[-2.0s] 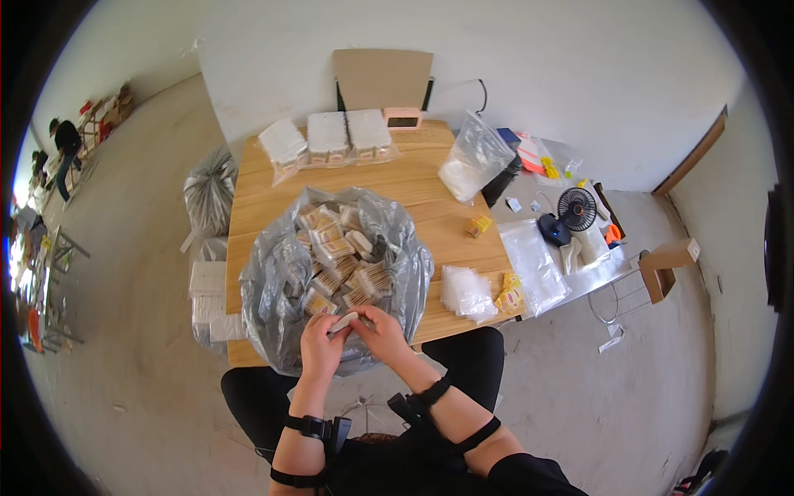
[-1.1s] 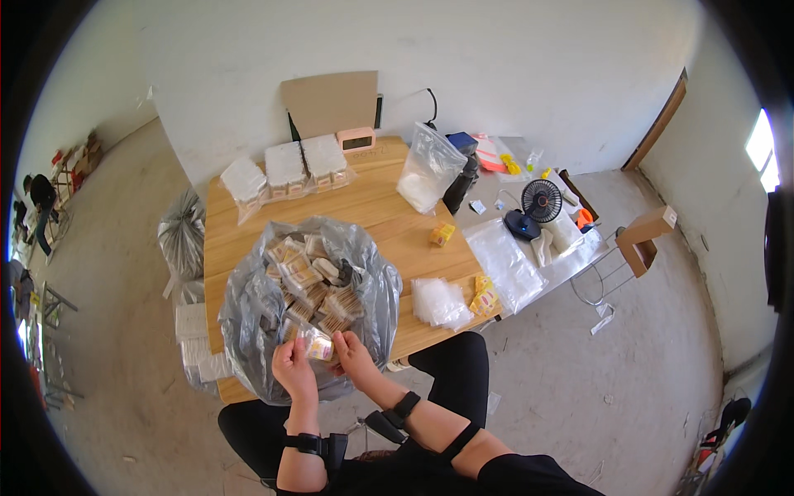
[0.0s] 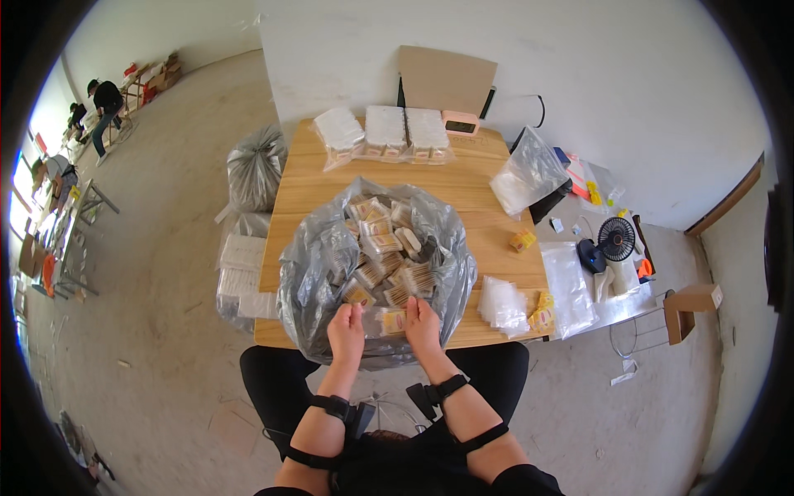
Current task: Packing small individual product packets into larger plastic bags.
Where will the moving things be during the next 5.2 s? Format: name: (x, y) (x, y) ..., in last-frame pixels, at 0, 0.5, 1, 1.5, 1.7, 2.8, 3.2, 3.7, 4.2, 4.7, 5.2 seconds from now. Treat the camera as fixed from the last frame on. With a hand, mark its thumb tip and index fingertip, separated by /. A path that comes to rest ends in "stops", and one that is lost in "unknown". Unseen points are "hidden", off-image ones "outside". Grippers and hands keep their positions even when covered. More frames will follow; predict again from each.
small clear cotton swab packet: (383, 322) (350, 317) (346, 318) (374, 322) (446, 328) hidden hidden hidden hidden hidden hidden
yellow paper label: (391, 321) (393, 322) (459, 319) (517, 315) (534, 314) hidden hidden hidden hidden hidden hidden
left hand: (358, 305)/(356, 315) (326, 304)/(326, 317) (319, 308)/(322, 320) (351, 304)/(356, 313) (430, 301)/(431, 310) (503, 319)/(507, 295) (501, 329)/(506, 304) (504, 333)/(505, 309) (504, 338)/(505, 313) stops
right hand: (412, 299)/(411, 309) (413, 305)/(421, 301) (390, 331)/(397, 324) (521, 313)/(524, 309) (538, 316)/(540, 312) (517, 323)/(524, 313) (574, 306)/(579, 300) (570, 246)/(574, 240) (579, 250)/(581, 248) (578, 247)/(581, 247) (579, 242)/(580, 240)

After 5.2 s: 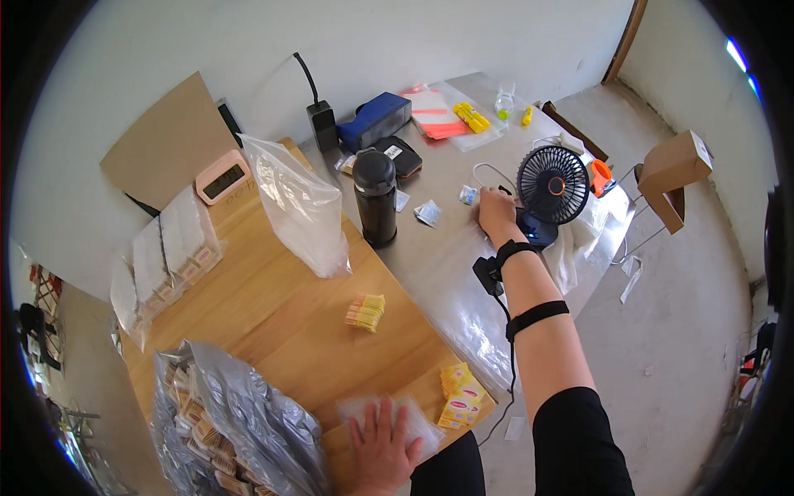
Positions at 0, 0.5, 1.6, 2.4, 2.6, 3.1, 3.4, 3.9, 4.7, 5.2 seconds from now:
small clear cotton swab packet: (233, 484) (233, 484) (233, 484) (247, 486) (249, 490) outside outside outside outside outside
left hand: (419, 441)/(403, 410) (420, 441)/(399, 412) (295, 492)/(291, 488) (251, 489)/(241, 484) outside/(239, 490) outside outside outside outside outside
right hand: (485, 201)/(485, 196) (448, 256)/(450, 239) (390, 467)/(385, 458) (285, 492)/(274, 485) (274, 493)/(268, 486) outside outside outside outside (279, 487)/(270, 479)

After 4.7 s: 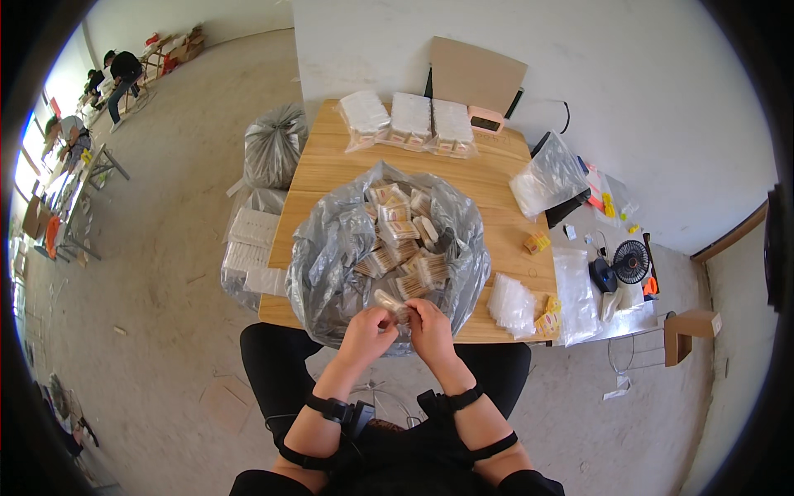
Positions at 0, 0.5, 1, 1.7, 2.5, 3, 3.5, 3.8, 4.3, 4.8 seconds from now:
small clear cotton swab packet: (391, 304) (379, 296) (389, 309) (381, 299) (364, 301) (329, 285) (328, 293) (359, 299) (476, 333) (517, 304)
yellow paper label: hidden hidden hidden (385, 303) (364, 301) (368, 300) (421, 300) (455, 299) (541, 322) hidden
left hand: (392, 325)/(386, 323) (382, 300)/(377, 296) (379, 297)/(379, 296) (352, 280)/(358, 287) (336, 286)/(333, 293) (308, 275)/(307, 280) (302, 283)/(303, 289) (326, 285)/(331, 294) (455, 306)/(453, 311) (504, 295)/(499, 281)
right hand: (412, 312)/(409, 304) (413, 304)/(412, 294) (397, 296)/(397, 297) (399, 300)/(392, 302) (407, 286)/(409, 291) (377, 312)/(374, 298) (382, 291)/(382, 286) (465, 305)/(463, 297) (543, 324)/(544, 321) (518, 324)/(526, 317)

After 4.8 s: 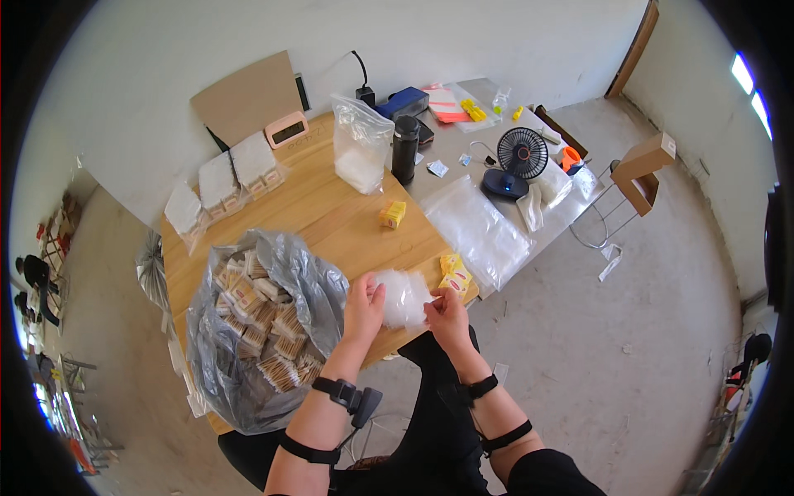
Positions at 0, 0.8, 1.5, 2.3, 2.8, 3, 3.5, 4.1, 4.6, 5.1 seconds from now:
stack of small clear bags: (402, 299) (394, 300) (417, 323) (400, 324) (392, 314) stops
left hand: (388, 292)/(377, 280) (393, 319)/(374, 299) (406, 332)/(388, 313) (398, 333)/(395, 314) (388, 329)/(378, 309) (388, 332)/(376, 308) (382, 322)/(375, 306) (381, 327)/(370, 300) (380, 335)/(368, 302) (380, 335)/(366, 304)
right hand: (424, 309)/(430, 296) (404, 312)/(415, 295) (420, 334)/(433, 332) (425, 316)/(426, 290) (404, 327)/(407, 291) (401, 328)/(410, 289) (402, 333)/(405, 292) (400, 327)/(406, 292) (402, 330)/(410, 291) (395, 332)/(403, 297)

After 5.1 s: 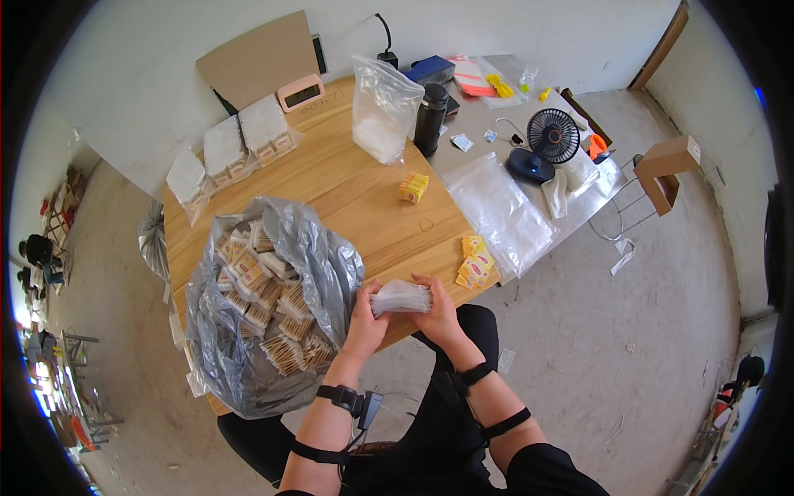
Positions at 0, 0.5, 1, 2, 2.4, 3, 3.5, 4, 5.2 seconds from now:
stack of small clear bags: (401, 298) (397, 297) (414, 293) (398, 307) (399, 308) (398, 309) (438, 305) (509, 300) (444, 272)
large clear zip bag of small bags: (383, 110) (383, 110) (383, 110) (381, 113) (385, 114) (372, 108) (386, 183) (433, 271) (417, 283)
left hand: (389, 317)/(375, 283) (389, 312)/(375, 286) (382, 290)/(385, 281) (361, 88)/(367, 79) (371, 91)/(383, 79) (352, 76)/(351, 78) (379, 141)/(368, 145) (426, 293)/(426, 290) (429, 313)/(429, 304)
right hand: (404, 315)/(416, 278) (402, 312)/(417, 276) (418, 304)/(431, 291) (403, 315)/(411, 302) (406, 314)/(412, 302) (405, 315)/(411, 304) (446, 313)/(448, 293) (523, 319)/(511, 263) (455, 274)/(448, 254)

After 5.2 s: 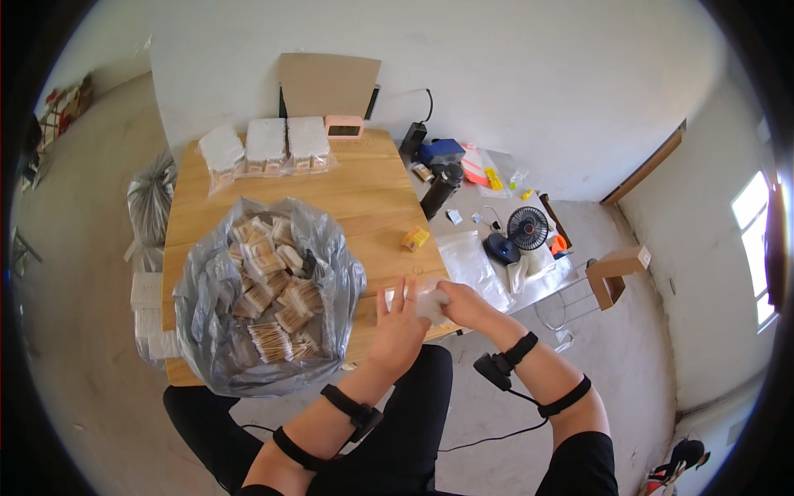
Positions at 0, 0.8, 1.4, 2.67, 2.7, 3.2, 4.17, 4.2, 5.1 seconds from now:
stack of small clear bags: (429, 305) (400, 311) (405, 310) hidden hidden hidden hidden hidden hidden
large clear zip bag of small bags: (411, 306) (407, 308) (414, 308) (407, 295) (405, 297) (399, 296) (406, 301) (403, 303) (389, 307)
left hand: (420, 328)/(419, 323) (445, 347)/(444, 341) (431, 348)/(433, 344) (421, 339)/(421, 331) (420, 340)/(420, 332) (415, 338)/(418, 328) (419, 281)/(410, 281) (415, 286)/(405, 286) (384, 300)/(385, 301)
right hand: (439, 308)/(435, 292) (420, 311)/(413, 308) (415, 307)/(414, 303) (412, 314)/(408, 302) (410, 315)/(404, 304) (398, 308)/(394, 300) (434, 293)/(433, 290) (433, 296)/(431, 293) (428, 309)/(422, 306)

